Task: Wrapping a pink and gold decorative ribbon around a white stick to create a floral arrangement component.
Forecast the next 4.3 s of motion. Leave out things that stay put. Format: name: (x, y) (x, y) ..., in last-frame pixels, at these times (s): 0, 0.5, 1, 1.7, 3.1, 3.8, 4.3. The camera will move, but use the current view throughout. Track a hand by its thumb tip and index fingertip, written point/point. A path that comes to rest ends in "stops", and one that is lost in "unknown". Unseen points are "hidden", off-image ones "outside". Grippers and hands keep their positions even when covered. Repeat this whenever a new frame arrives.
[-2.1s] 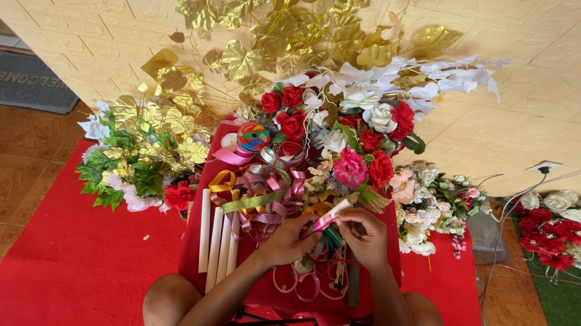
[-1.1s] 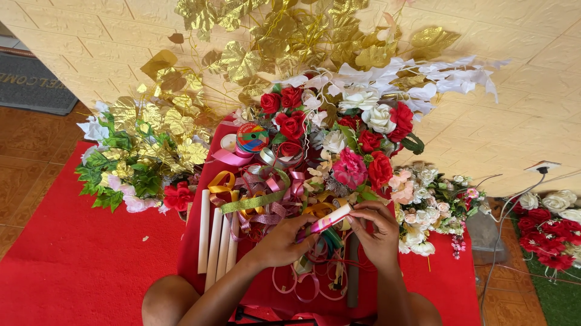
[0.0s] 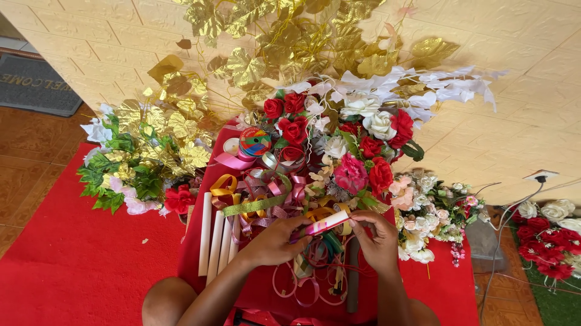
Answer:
white stick wrapped in pink and gold ribbon: (294, 237) (295, 238) (290, 238) (283, 245) (275, 247) (276, 251) (278, 252)
thin red ribbon: (341, 225) (342, 226) (336, 226) (313, 244) (313, 243) (308, 248) (309, 251)
left hand: (311, 239)/(315, 226) (311, 241)/(315, 225) (308, 240)/(310, 224) (305, 248)/(306, 245) (296, 251)/(309, 238) (303, 256)/(301, 253) (299, 257)/(298, 261)
right hand: (351, 223)/(352, 217) (353, 222)/(353, 217) (348, 223)/(347, 218) (307, 252)/(306, 233) (336, 242)/(331, 232) (300, 258)/(302, 232) (306, 254)/(303, 245)

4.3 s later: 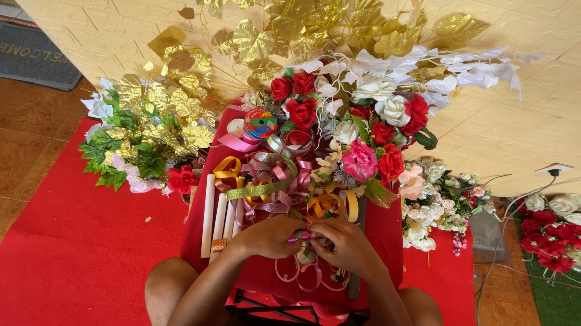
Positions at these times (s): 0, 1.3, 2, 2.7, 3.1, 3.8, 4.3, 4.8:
white stick wrapped in pink and gold ribbon: (281, 238) (298, 216) (324, 191) (322, 190) (325, 229) (286, 280) (303, 247) (311, 230)
thin red ribbon: (314, 238) (336, 236) (354, 237) (334, 220) (322, 239) (320, 233) (344, 251) (350, 251)
left hand: (303, 244)/(302, 247) (331, 241)/(331, 221) (344, 239)/(341, 205) (311, 221)/(316, 207) (292, 222)/(293, 217) (302, 199)/(304, 198) (334, 241)/(331, 240) (325, 241)/(322, 243)
right hand: (311, 241)/(308, 231) (334, 232)/(334, 225) (356, 222)/(361, 210) (357, 212)/(356, 212) (362, 243)/(360, 239) (341, 279)/(337, 271) (349, 264)/(349, 255) (355, 252)/(354, 241)

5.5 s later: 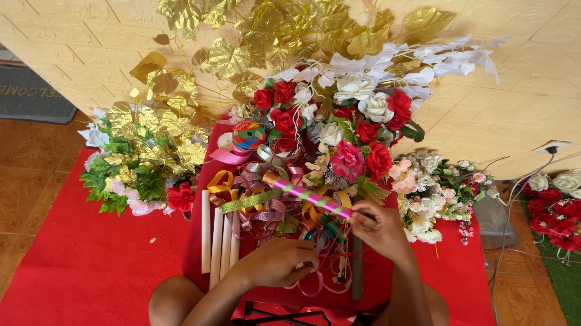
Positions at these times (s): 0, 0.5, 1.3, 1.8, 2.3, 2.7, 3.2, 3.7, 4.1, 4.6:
white stick wrapped in pink and gold ribbon: (318, 200) (270, 242) (257, 255) (260, 247) (261, 243) (261, 242) (257, 246) (275, 234) (283, 242) (301, 234)
thin red ribbon: (334, 245) (300, 240) (294, 240) (297, 244) (299, 246) (300, 244) (296, 239) (300, 234) (288, 227) (299, 222)
left hand: (312, 269)/(314, 269) (292, 229)/(295, 229) (294, 213)/(295, 210) (293, 227)/(297, 224) (287, 225)/(290, 224) (288, 227)/(293, 229) (293, 221)/(295, 224) (283, 236)/(279, 227) (235, 216)/(235, 198) (217, 193)/(214, 182)
right hand: (351, 222)/(349, 214) (308, 253)/(301, 233) (298, 267)/(293, 261) (296, 262)/(291, 249) (300, 260)/(295, 238) (300, 260)/(310, 255) (298, 260)/(297, 254) (313, 250)/(310, 235) (325, 256)/(320, 240) (343, 249)/(338, 233)

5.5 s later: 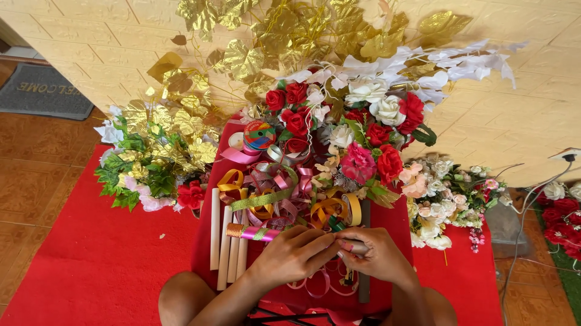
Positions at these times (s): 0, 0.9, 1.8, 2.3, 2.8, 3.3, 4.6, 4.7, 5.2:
white stick wrapped in pink and gold ribbon: (298, 239) (297, 234) (270, 219) (277, 225) (276, 229) (271, 224) (290, 239) (290, 239) (299, 250)
thin red ribbon: (337, 237) (336, 238) (312, 226) (334, 219) (333, 220) (311, 221) (342, 244) stops
left hand: (329, 246)/(337, 243) (330, 243)/(335, 239) (294, 217)/(307, 209) (300, 226)/(315, 222) (308, 233)/(312, 222) (302, 226)/(305, 211) (312, 235)/(326, 228) (315, 237)/(325, 231) (324, 252)/(330, 253)
right hand: (338, 252)/(333, 237) (335, 243)/(328, 234) (310, 240)/(307, 247) (354, 223)/(353, 223) (360, 222)/(358, 213) (307, 236)/(295, 232) (354, 251)/(354, 246) (354, 249)/(353, 242) (355, 231)/(356, 222)

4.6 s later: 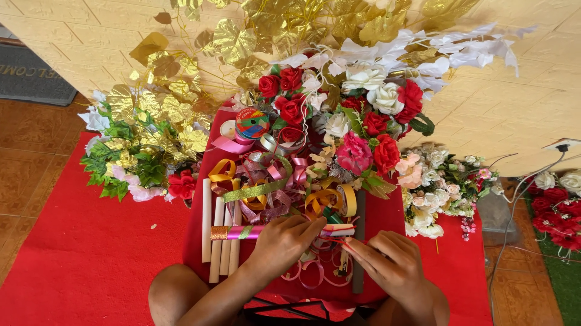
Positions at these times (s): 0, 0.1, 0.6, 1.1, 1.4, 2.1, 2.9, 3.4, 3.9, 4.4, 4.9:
white stick wrapped in pink and gold ribbon: (282, 232) (283, 232) (292, 243) (289, 242) (280, 234) (267, 215) (283, 238) (291, 245) (259, 217) (264, 213) (280, 270)
thin red ribbon: (336, 238) (337, 238) (338, 237) (331, 232) (325, 229) (307, 220) (334, 238) (336, 237) (301, 209) (312, 214) (330, 258)
left hand: (306, 228)/(320, 221) (309, 230)/(319, 224) (318, 245)/(324, 246) (322, 242)/(325, 243) (312, 235)/(317, 230) (297, 209)/(298, 195) (305, 236)/(316, 238) (318, 245)/(324, 246) (291, 209)/(287, 202) (280, 202)/(295, 198) (308, 262)/(316, 266)
right hand: (348, 245)/(349, 241) (348, 242)/(348, 236) (349, 224)/(351, 215) (334, 213)/(331, 208) (320, 227)/(315, 217) (311, 242)/(304, 235) (348, 231)/(348, 223) (344, 210)/(341, 207) (307, 222)/(300, 222) (324, 236)/(322, 234) (342, 241)/(340, 234)

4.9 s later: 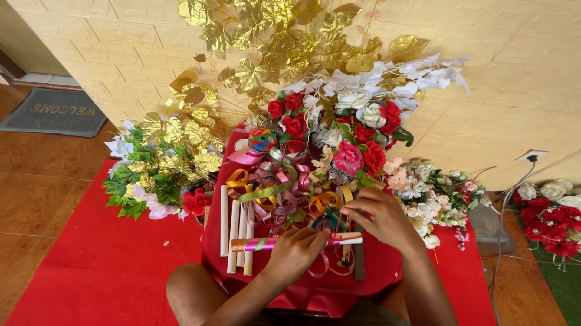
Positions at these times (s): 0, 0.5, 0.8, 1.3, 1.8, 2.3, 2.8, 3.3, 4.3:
white stick wrapped in pink and gold ribbon: (296, 242) (289, 284) (280, 292) (288, 292) (293, 307) (296, 279) (290, 239) (294, 242) (296, 261)
thin red ribbon: (336, 227) (329, 258) (321, 276) (330, 298) (334, 302) (332, 261) (324, 235) (332, 237) (338, 260)
left hand: (319, 236)/(325, 235) (324, 284)/(322, 270) (312, 287)/(307, 276) (320, 284)/(318, 275) (314, 296)/(321, 303) (328, 278)/(323, 272) (315, 234)/(314, 224) (318, 235)/(321, 231) (323, 258)/(332, 251)
right hand: (345, 213)/(343, 208) (331, 243)/(329, 245) (332, 292)/(324, 287) outside/(339, 322) (346, 298)/(343, 291) (336, 248)/(331, 246) (330, 251)/(328, 259) (341, 247)/(335, 244) (335, 254)/(334, 263)

